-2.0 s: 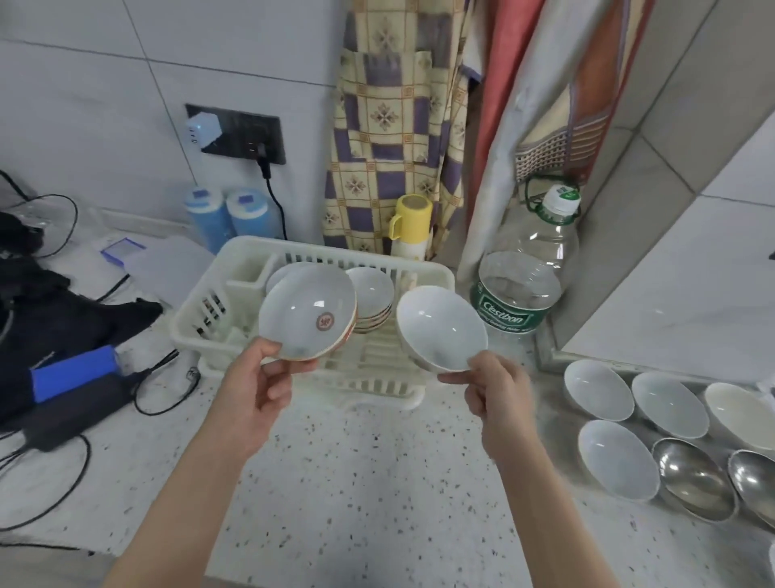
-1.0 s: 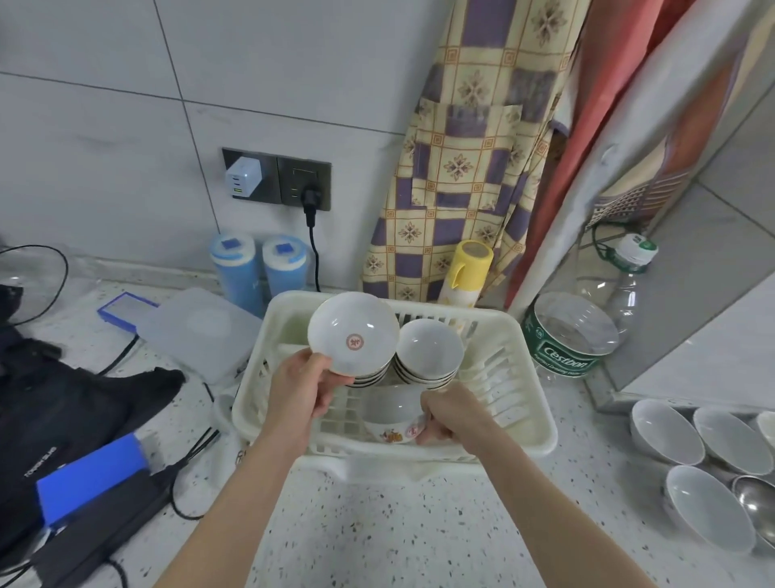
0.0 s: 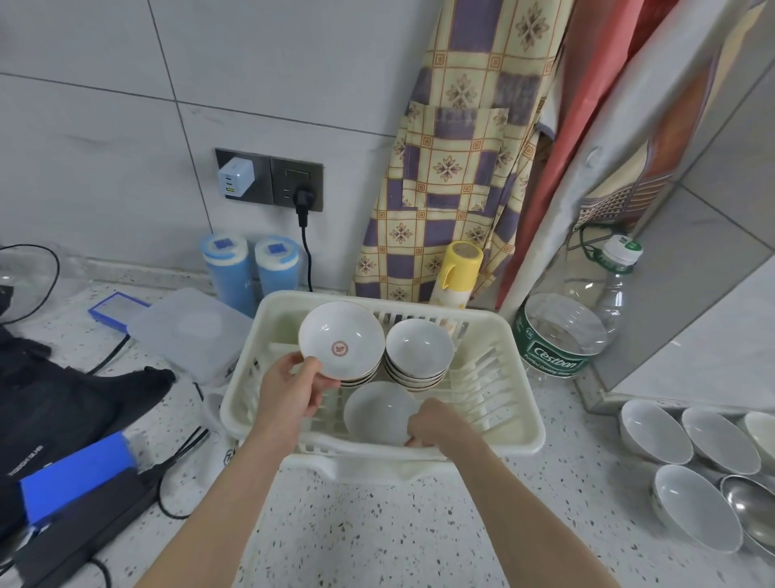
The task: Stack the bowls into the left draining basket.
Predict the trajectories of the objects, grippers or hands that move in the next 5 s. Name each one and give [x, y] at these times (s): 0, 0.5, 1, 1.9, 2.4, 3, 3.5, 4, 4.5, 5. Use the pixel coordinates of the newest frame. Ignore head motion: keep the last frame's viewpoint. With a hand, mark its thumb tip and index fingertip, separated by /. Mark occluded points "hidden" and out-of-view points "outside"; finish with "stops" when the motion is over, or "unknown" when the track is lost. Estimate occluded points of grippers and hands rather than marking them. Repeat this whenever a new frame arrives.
white bowl with red emblem: [341, 341] [355, 353] [369, 374] [383, 411] stops
left hand: [315, 366]/[317, 353] [325, 373]/[331, 360] [331, 382]/[343, 386] [347, 409]/[347, 407] [346, 418]/[346, 411] [354, 412]/[347, 399] [349, 417]/[345, 400] [350, 416]/[347, 399] [350, 416]/[343, 405] [338, 420]/[338, 417]
right hand: [417, 430]/[415, 432] [415, 430]/[416, 424] [426, 374]/[413, 399] [418, 410]/[422, 425] [424, 421]/[421, 425] [422, 421]/[421, 408] [423, 422]/[419, 403] [424, 420]/[419, 401] [422, 421]/[421, 399] [404, 419]/[417, 405]

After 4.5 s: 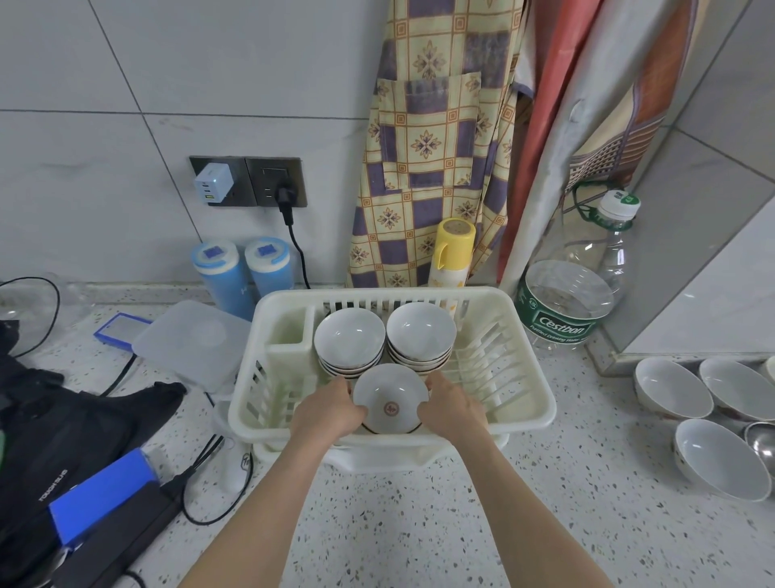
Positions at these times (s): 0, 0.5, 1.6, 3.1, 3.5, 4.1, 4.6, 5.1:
pale white ceramic bowl: [722, 459] [722, 459] [722, 459] [624, 435] [612, 421] [393, 356] [314, 349] [335, 337]
small white ceramic bowl: [673, 388] [673, 388] [673, 388] [671, 387] [676, 400] [534, 367] [404, 386] [392, 393]
left hand: [359, 408]/[351, 397] [347, 413]/[346, 410] [615, 475]/[623, 469] [620, 475]/[610, 460] [605, 460]/[596, 443] [379, 398]/[390, 396] [296, 386]/[305, 382] [311, 368]/[322, 371]
right hand: [431, 404]/[428, 383] [413, 405]/[425, 389] [709, 468]/[703, 452] [688, 414]/[675, 418] [699, 430]/[687, 433] [573, 390]/[559, 384] [441, 381]/[438, 403] [426, 385]/[432, 407]

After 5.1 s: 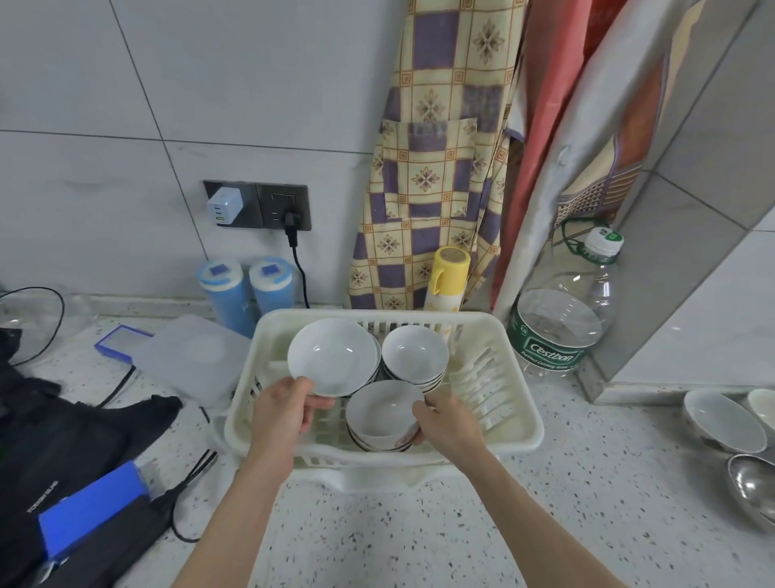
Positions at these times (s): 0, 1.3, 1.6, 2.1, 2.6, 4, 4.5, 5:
pale white ceramic bowl: [333, 356] [335, 362] [340, 367] [377, 402] [385, 409] stops
small white ceramic bowl: [385, 413] [384, 415] [385, 417] [382, 444] hidden hidden hidden hidden
left hand: [308, 386]/[319, 389] [311, 389]/[321, 388] [314, 392]/[324, 391] [345, 407]/[350, 415] [353, 410]/[348, 400] [352, 404]/[342, 423] [353, 398]/[339, 419] [423, 416]/[425, 405]
right hand: [419, 406]/[424, 428] [421, 422]/[417, 419] [417, 414]/[419, 412] [420, 393]/[408, 397] [422, 413]/[415, 400] [422, 399]/[414, 422] [417, 391]/[411, 422] [555, 432]/[539, 422]

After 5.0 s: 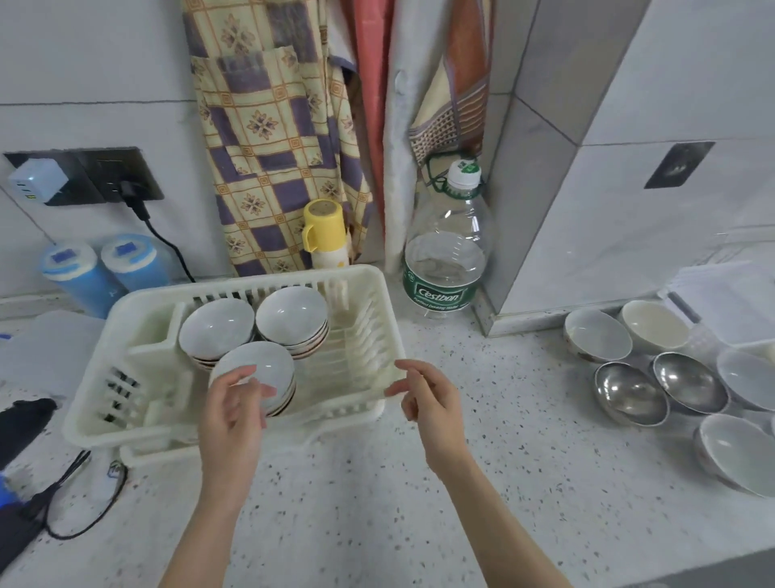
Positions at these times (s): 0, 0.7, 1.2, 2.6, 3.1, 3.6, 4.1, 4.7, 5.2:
glossy off-white ceramic bowl: [737, 455] [737, 455] [751, 458] [481, 369] [254, 380] [212, 356] [215, 353] [212, 333] [222, 336]
bluish white ceramic bowl: hidden outside outside [601, 350] [379, 339] [343, 358] [332, 371] stops
left hand: [256, 380]/[259, 369] [692, 461]/[684, 466] [732, 482]/[715, 467] [457, 415]/[468, 409] [243, 431]/[257, 424] [203, 398]/[215, 389] [211, 394]/[219, 382] [207, 374]/[218, 366] [213, 373]/[222, 366]
right hand: [410, 373]/[393, 366] outside outside [616, 392]/[617, 406] [411, 351]/[400, 365] [380, 346]/[382, 363] [369, 362]/[369, 362] [377, 364]/[377, 361] [365, 361]/[369, 377]

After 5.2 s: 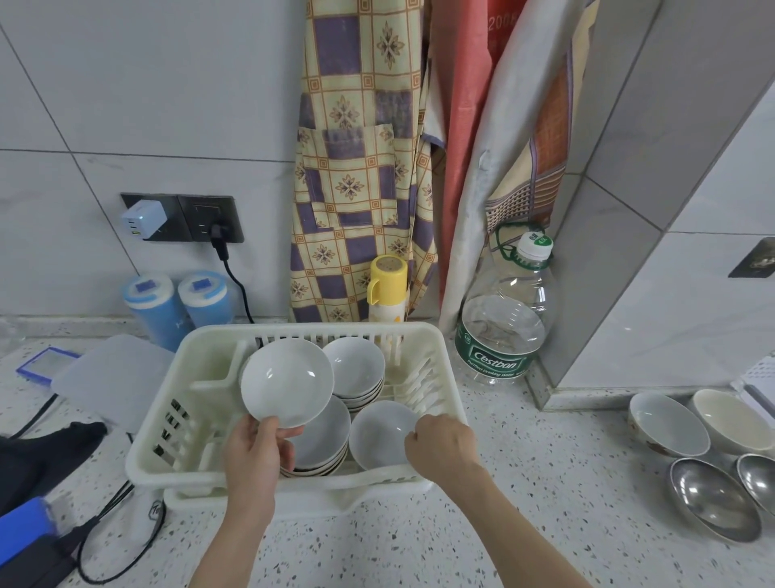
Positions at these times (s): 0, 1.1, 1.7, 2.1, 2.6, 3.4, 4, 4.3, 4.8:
glossy off-white ceramic bowl: [287, 383] [402, 414] [390, 425] [387, 430] [389, 431] [364, 428] stops
bluish white ceramic bowl: [384, 435] [404, 454] hidden hidden hidden hidden hidden hidden hidden
left hand: [272, 421]/[282, 414] [372, 415]/[375, 412] [366, 440]/[379, 446] [372, 443]/[371, 440] [385, 464]/[378, 435] [446, 452]/[450, 440] [653, 446]/[654, 453] [649, 435]/[650, 451] [641, 440]/[653, 445]
right hand: [422, 425]/[424, 443] [447, 411]/[437, 406] [437, 418]/[430, 412] [427, 426]/[426, 417] [435, 431]/[433, 420] [508, 448]/[498, 431] [763, 482]/[750, 476] outside outside

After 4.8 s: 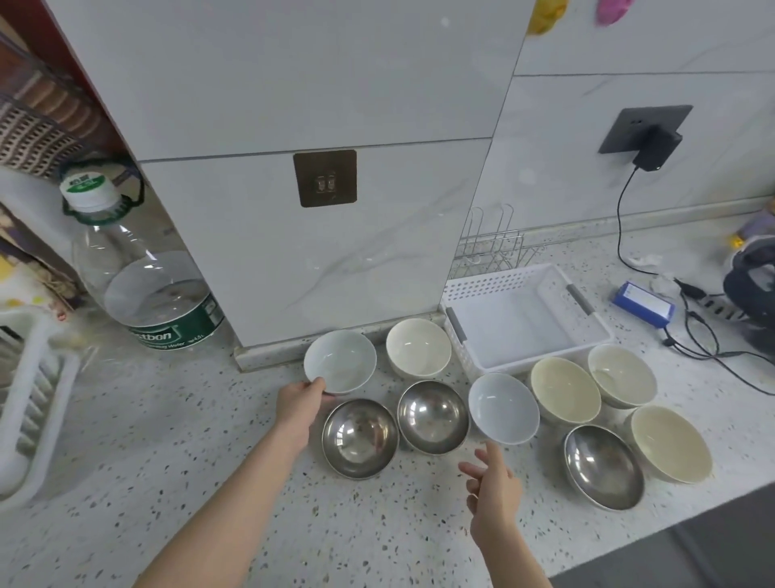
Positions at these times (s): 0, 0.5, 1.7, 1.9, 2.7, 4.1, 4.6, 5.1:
pale greenish white ceramic bowl: [340, 361] [318, 371] outside outside outside outside outside outside
small bluish white ceramic bowl: [504, 407] [504, 408] [184, 403] [49, 407] outside outside outside hidden
left hand: [319, 388]/[329, 391] [299, 404]/[313, 409] outside outside outside outside outside outside
right hand: [486, 441]/[471, 451] [507, 438]/[501, 435] [197, 449]/[188, 443] [80, 444]/[65, 442] outside outside outside outside

